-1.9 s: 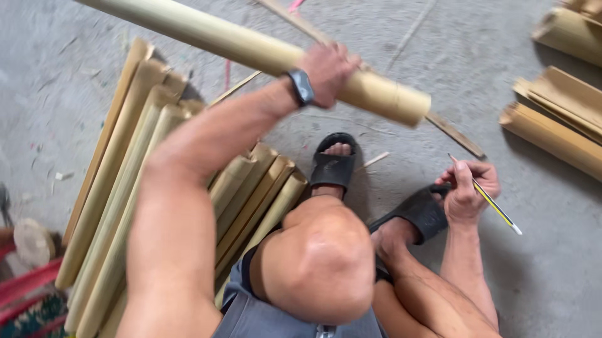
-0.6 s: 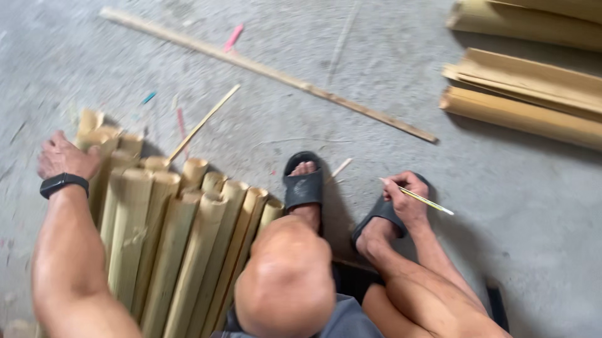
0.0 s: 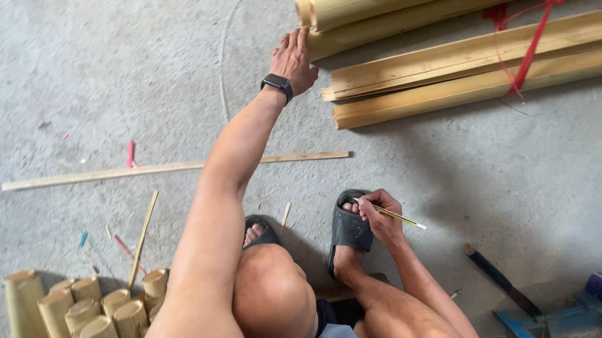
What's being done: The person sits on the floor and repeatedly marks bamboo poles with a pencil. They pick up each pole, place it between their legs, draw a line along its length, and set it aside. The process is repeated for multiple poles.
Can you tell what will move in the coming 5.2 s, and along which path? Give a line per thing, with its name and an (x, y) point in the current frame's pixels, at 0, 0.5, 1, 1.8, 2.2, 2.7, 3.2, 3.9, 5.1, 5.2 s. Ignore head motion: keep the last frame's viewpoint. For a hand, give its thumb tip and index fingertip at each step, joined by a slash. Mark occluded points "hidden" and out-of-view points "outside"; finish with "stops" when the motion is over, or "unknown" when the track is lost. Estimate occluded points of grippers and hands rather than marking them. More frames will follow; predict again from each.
yellow and black pencil: (390, 214) (397, 189) (398, 90) (396, 162) (308, 160) (419, 149) (376, 176) (367, 177) (376, 188) (379, 189)
pale green bamboo pole: (372, 9) (401, 80) (226, 182) (298, 181) (309, 183) (299, 189) (300, 196) (307, 197) (191, 204) (191, 205)
long thin bamboo measuring strip: (177, 167) (177, 167) (177, 167) (177, 167) (177, 167) (265, 171) (312, 177) (310, 182) (192, 194) (192, 195)
left hand: (316, 72)/(303, 29) (280, 141)/(271, 129) outside (141, 195)/(143, 191) (170, 181)/(173, 197) (142, 195)/(119, 193) (145, 191)/(115, 187) (138, 194)/(114, 195) (183, 215)/(188, 188) (181, 216)/(186, 189)
right hand: (361, 200)/(362, 202) (376, 171)/(365, 174) (376, 82)/(362, 90) (371, 159)/(367, 168) (314, 164)/(318, 156) (416, 175)/(412, 159) (373, 186)/(367, 171) (361, 184)/(364, 175) (354, 191)/(349, 192) (351, 192)/(351, 193)

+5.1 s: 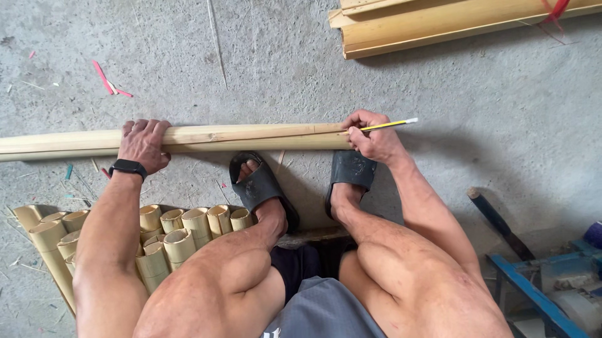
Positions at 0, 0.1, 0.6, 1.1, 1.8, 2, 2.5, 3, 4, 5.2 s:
yellow and black pencil: (379, 127) (382, 128) (375, 132) (393, 129) (380, 131) stops
pale green bamboo pole: (169, 144) (170, 145) (171, 144) (180, 140) (189, 138) (190, 137) (187, 137) (187, 134) (186, 134) (187, 121)
long thin bamboo measuring strip: (174, 133) (175, 135) (175, 134) (184, 127) (188, 109) stops
left hand: (165, 156)/(167, 126) (163, 157)/(165, 128) (162, 157)/(164, 128) (284, 157)/(281, 129) (300, 154)/(302, 123) (298, 153)/(303, 123) (296, 152)/(301, 122) (297, 152)/(298, 122) (301, 154)/(298, 121) (301, 145)/(300, 118)
right hand: (353, 130)/(348, 132) (349, 132)/(349, 133) (344, 133)/(351, 135) (357, 121)/(359, 127) (347, 132)/(354, 134) (346, 131)/(353, 133) (346, 136)/(353, 137) stops

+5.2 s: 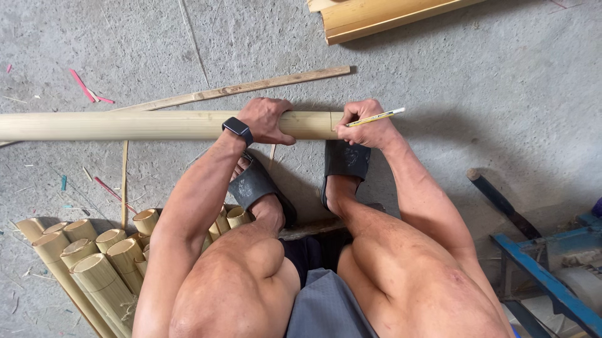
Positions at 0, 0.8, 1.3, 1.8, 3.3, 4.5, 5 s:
yellow and black pencil: (371, 119) (372, 125) (369, 139) (365, 138) (366, 73) (307, 80) (315, 63)
pale green bamboo pole: (171, 126) (155, 121) outside outside hidden hidden hidden
split golden bamboo pole: (400, 16) (400, 16) (400, 16) (400, 16) (329, 56) outside outside
long thin bamboo measuring strip: (177, 100) (177, 100) (177, 100) (177, 100) (177, 100) (118, 129) (127, 121)
left hand: (291, 140)/(288, 112) (284, 139)/(283, 105) (96, 189)/(51, 168) (88, 316)/(59, 315) (136, 173)/(136, 141) (84, 107)/(12, 56) outside
right hand: (339, 128)/(346, 130) (336, 114)/(342, 118) (330, 122)/(337, 124) (327, 127)/(332, 128) (358, 91)/(379, 44) (310, 94)/(314, 66) (341, 60)/(336, 60)

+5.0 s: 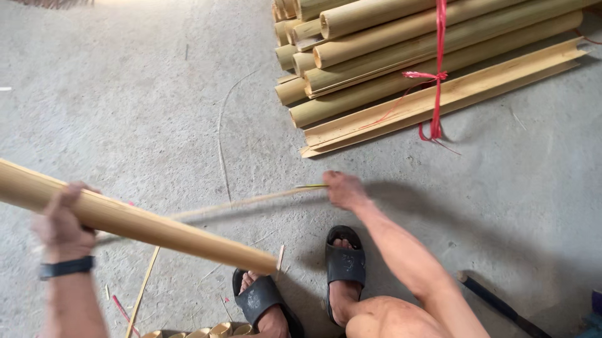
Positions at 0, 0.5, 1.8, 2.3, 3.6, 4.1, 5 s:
yellow and black pencil: (316, 187) (340, 198) (368, 244) (313, 240) (301, 221) (369, 210) (356, 213)
split golden bamboo pole: (122, 221) (146, 243) (213, 248) (216, 240) (231, 218) (214, 224) (215, 225)
long thin bamboo measuring strip: (188, 214) (180, 165) (220, 235) (226, 233) (236, 212) (212, 223) (213, 224)
left hand: (80, 190)/(75, 189) (173, 224)/(174, 230) (121, 227)/(90, 232) (128, 227)/(86, 221) (280, 231)/(286, 216) (228, 240)/(236, 216) (232, 243)/(238, 219)
right hand: (332, 185)/(330, 186) (339, 202)/(336, 190) (365, 249)/(360, 238) (310, 246)/(308, 237) (308, 224)/(301, 216) (351, 208)/(345, 219) (335, 220)/(341, 220)

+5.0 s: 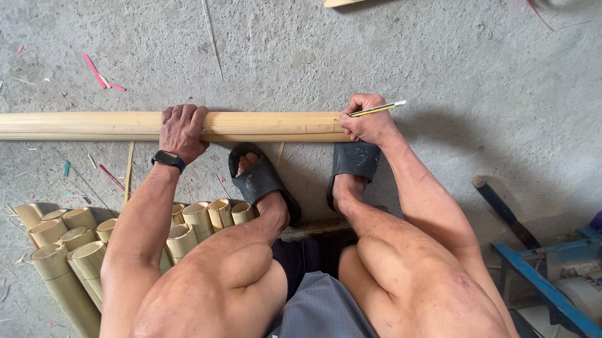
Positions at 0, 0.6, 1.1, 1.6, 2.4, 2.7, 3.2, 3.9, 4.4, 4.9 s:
yellow and black pencil: (372, 111) (400, 114) (383, 120) (374, 121) (375, 119) (376, 119) (368, 122) (397, 136) stops
split golden bamboo pole: (171, 129) (175, 126) (175, 126) (175, 125) (177, 122) (177, 118) (180, 108) stops
long thin bamboo measuring strip: (171, 120) (167, 80) (177, 65) stops
left hand: (204, 140)/(206, 110) (223, 105)/(215, 81) (285, 141)/(296, 112) (286, 142)/(296, 111) (285, 141)/(293, 111) (286, 139)/(293, 111) (285, 128)/(292, 102) (304, 124)/(310, 105) (294, 125)/(308, 102) (299, 134)/(301, 111)
right hand: (341, 118)/(349, 120) (364, 103)/(366, 104) (345, 123)/(350, 124) (342, 123)/(347, 125) (344, 128)/(348, 130) (343, 128)/(349, 130) (342, 128)/(347, 127) (355, 126)/(367, 115) stops

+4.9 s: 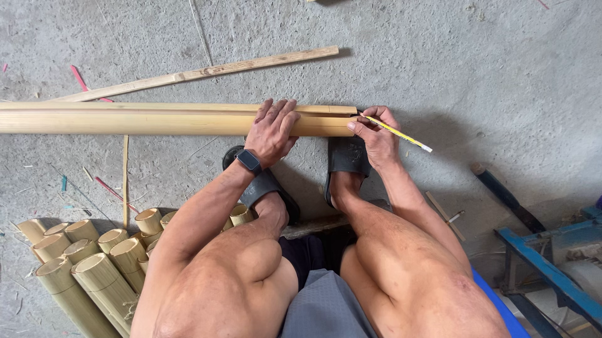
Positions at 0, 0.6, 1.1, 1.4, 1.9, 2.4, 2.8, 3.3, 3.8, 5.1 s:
yellow and black pencil: (397, 132) (376, 116) (371, 114) (373, 114) (378, 123) (370, 121) (371, 120) (364, 126) (374, 135) (362, 138)
split golden bamboo pole: (177, 118) (171, 115) (171, 113) (171, 113) (173, 113) (171, 111) (171, 108) (171, 106) (177, 104) (176, 104)
left hand: (295, 136)/(296, 113) (297, 132)/(297, 109) (298, 131)/(297, 108) (297, 131)/(297, 107) (294, 133)/(298, 107) (294, 131)/(295, 104) (292, 128)/(294, 101) (290, 130)/(292, 101) (295, 123)/(295, 92) (288, 126)/(289, 112)
right hand: (353, 123)/(364, 114) (338, 112)/(345, 116) (337, 112)/(345, 115) (337, 113)/(345, 116) (340, 119)/(347, 123) (336, 116)/(343, 120) (335, 121)/(342, 123) (330, 130)/(337, 129) (336, 128)/(344, 129) (331, 131)/(339, 131)

